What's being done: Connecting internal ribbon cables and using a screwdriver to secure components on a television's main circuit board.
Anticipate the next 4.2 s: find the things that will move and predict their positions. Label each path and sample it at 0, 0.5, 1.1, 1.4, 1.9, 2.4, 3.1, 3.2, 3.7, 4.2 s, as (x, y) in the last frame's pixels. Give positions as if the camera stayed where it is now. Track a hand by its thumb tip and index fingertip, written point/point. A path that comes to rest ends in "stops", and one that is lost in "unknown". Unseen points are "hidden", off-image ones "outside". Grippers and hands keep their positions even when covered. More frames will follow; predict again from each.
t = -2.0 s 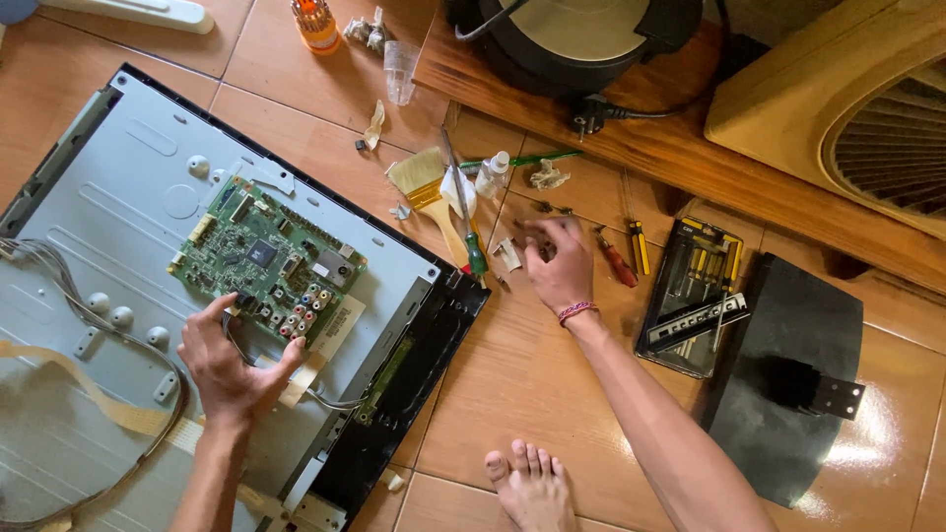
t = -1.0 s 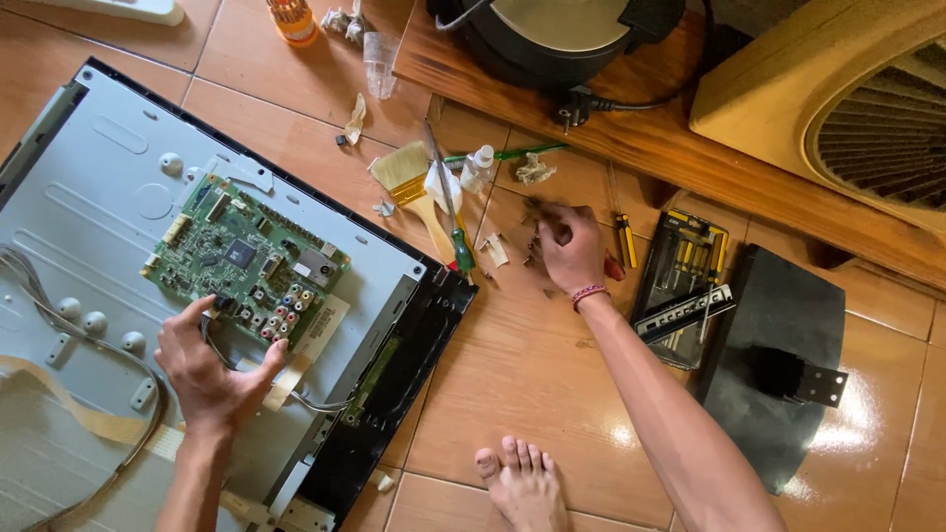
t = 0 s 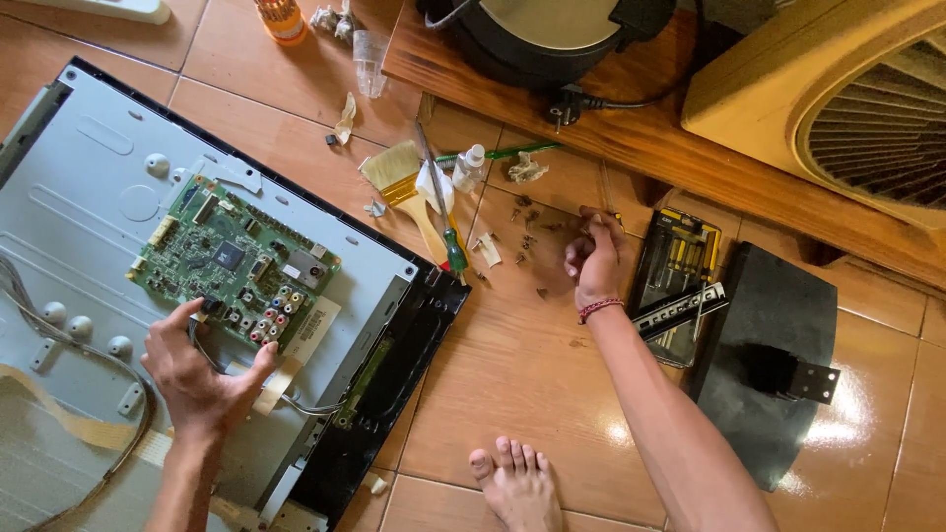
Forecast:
small dark screw: hidden hidden hidden hidden hidden (513, 243) (556, 267) (556, 271) (576, 285) (568, 286)
left hand: (269, 341)/(199, 301) (263, 344)/(197, 302) (264, 345)/(200, 302) (265, 344)/(201, 302) (267, 344)/(203, 302) (306, 308)/(237, 291) (506, 246)/(516, 239) (508, 241)/(518, 232) (573, 281)/(578, 264) (566, 282)/(570, 269)
right hand: (596, 221)/(587, 213) (540, 248)/(547, 232) (525, 260)/(527, 234) (527, 261)/(527, 253) (520, 250)/(531, 231) (508, 247)/(512, 243) (564, 274)/(559, 262) (566, 275)/(561, 263) (585, 288)/(582, 271) (576, 293)/(574, 274)

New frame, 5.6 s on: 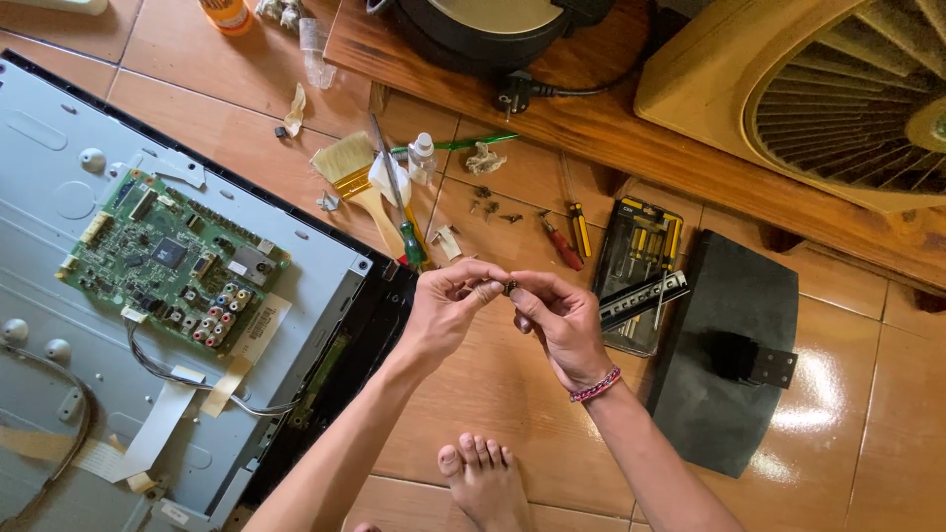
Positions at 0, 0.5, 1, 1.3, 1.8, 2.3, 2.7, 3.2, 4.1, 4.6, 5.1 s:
small dark screw: (510, 287) (444, 281) (156, 231) (95, 220) (93, 215) (92, 216) (69, 209) (74, 212) (80, 216) (76, 219) (69, 218)
small metal screw: (504, 285) (434, 281) (113, 342) (121, 343) hidden hidden hidden hidden hidden hidden hidden
left hand: (509, 283)/(510, 273) (437, 283)/(437, 273) (110, 353)/(108, 339) (122, 350)/(119, 343) (130, 344)/(122, 336) (144, 341)/(138, 332) (139, 341)/(131, 333) (128, 343)/(123, 334) stops
right hand: (513, 296)/(514, 275) (453, 291)/(446, 265) (158, 245)/(161, 221) (109, 232)/(92, 212) (101, 223)/(93, 205) (103, 223)/(92, 207) (88, 212)/(61, 204) (88, 206)/(67, 211) (100, 219)/(76, 214) (89, 220)/(71, 214) (80, 214)/(70, 214)

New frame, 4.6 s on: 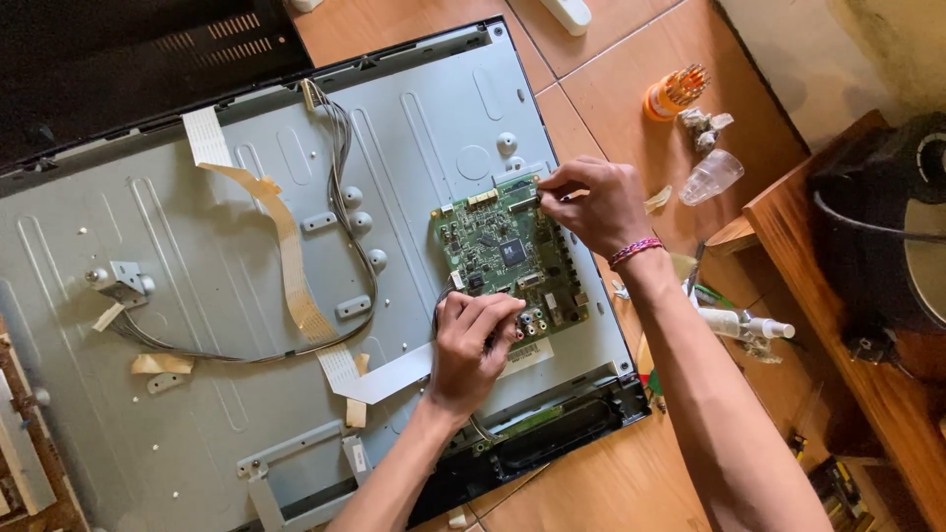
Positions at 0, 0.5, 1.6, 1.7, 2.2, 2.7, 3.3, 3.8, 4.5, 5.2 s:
left hand: (516, 313)/(525, 305) (516, 312)/(526, 304) (517, 316)/(527, 308) (517, 315)/(527, 307) (520, 316)/(529, 308) (523, 317)/(531, 307) (524, 315)/(533, 305) (526, 319)/(534, 310) (528, 321)/(537, 311) (523, 329)/(547, 316)
right hand: (543, 195)/(541, 186) (547, 190)/(543, 186) (545, 193)/(550, 196) (544, 194)/(546, 184) (545, 189)/(556, 197) (551, 189)/(554, 190) (547, 191)/(552, 192) (541, 187)/(558, 196) (549, 189)/(556, 194) (628, 284)/(635, 274)

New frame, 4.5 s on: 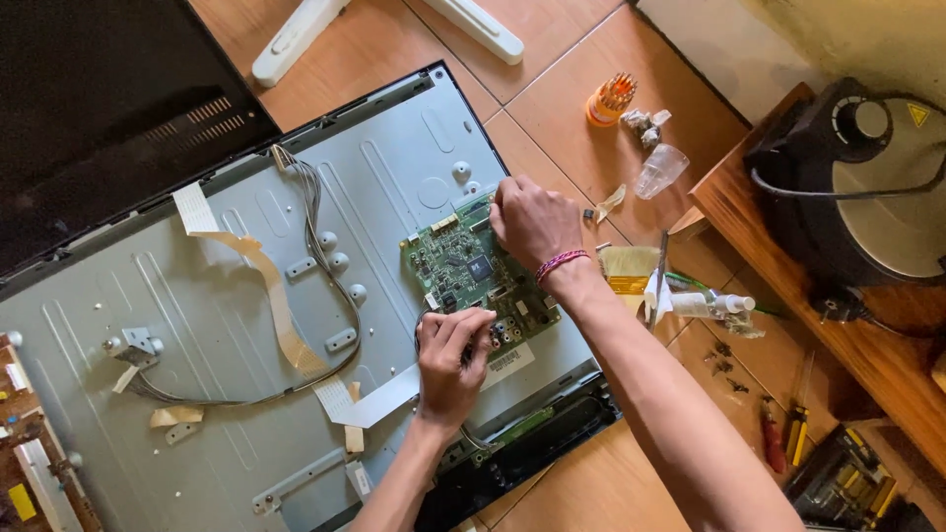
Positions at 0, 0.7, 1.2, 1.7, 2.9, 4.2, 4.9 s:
red-handled screwdriver: (772, 436) (772, 436) (779, 438) (772, 432) (522, 234) hidden (485, 195)
left hand: (491, 325)/(497, 315) (490, 333)/(506, 318) (485, 330)/(495, 319) (490, 328)/(500, 319) (482, 342)/(490, 334) (477, 341)/(483, 334) (475, 340)/(481, 334)
right hand: (500, 204)/(508, 207) (576, 278)/(582, 268) (775, 443)/(790, 432) (781, 440)/(783, 433) (520, 236)/(501, 226) (501, 212)/(503, 193) (472, 194)/(505, 196)

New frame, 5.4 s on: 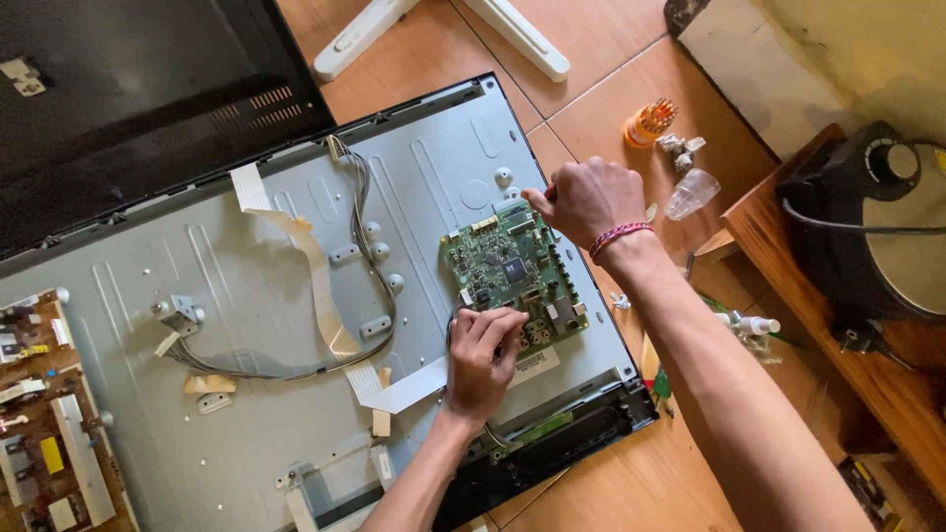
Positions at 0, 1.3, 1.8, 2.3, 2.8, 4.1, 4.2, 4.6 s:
red-handled screwdriver: (550, 194) (564, 213) (560, 218) (562, 223) (565, 219) (537, 199) (537, 199) (547, 200)
right hand: (539, 192)/(567, 210) (562, 219)/(554, 218) (540, 227)/(535, 206) (542, 222)/(545, 222) (548, 220)/(553, 222) (537, 214)/(536, 216) stops

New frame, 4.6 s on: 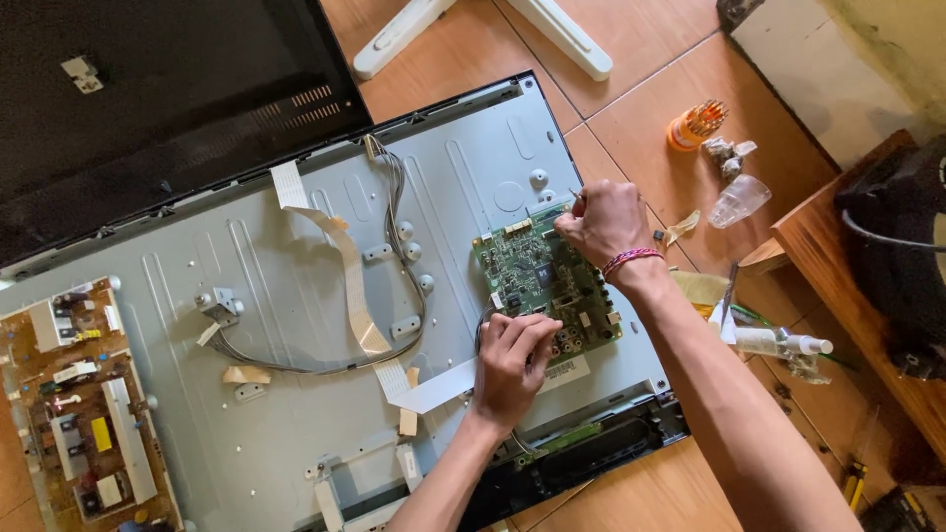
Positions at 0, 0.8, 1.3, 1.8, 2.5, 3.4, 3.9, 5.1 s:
red-handled screwdriver: (578, 202) (568, 209) (570, 210) (573, 219) (575, 211) (573, 210) (605, 215) (576, 205)
right hand: (572, 216)/(572, 222) (570, 217)/(567, 219) (566, 217)/(566, 220) (576, 233)/(567, 226) (577, 222)/(580, 224) (575, 223)/(573, 219) (598, 224)/(584, 214) (587, 205)/(594, 206)

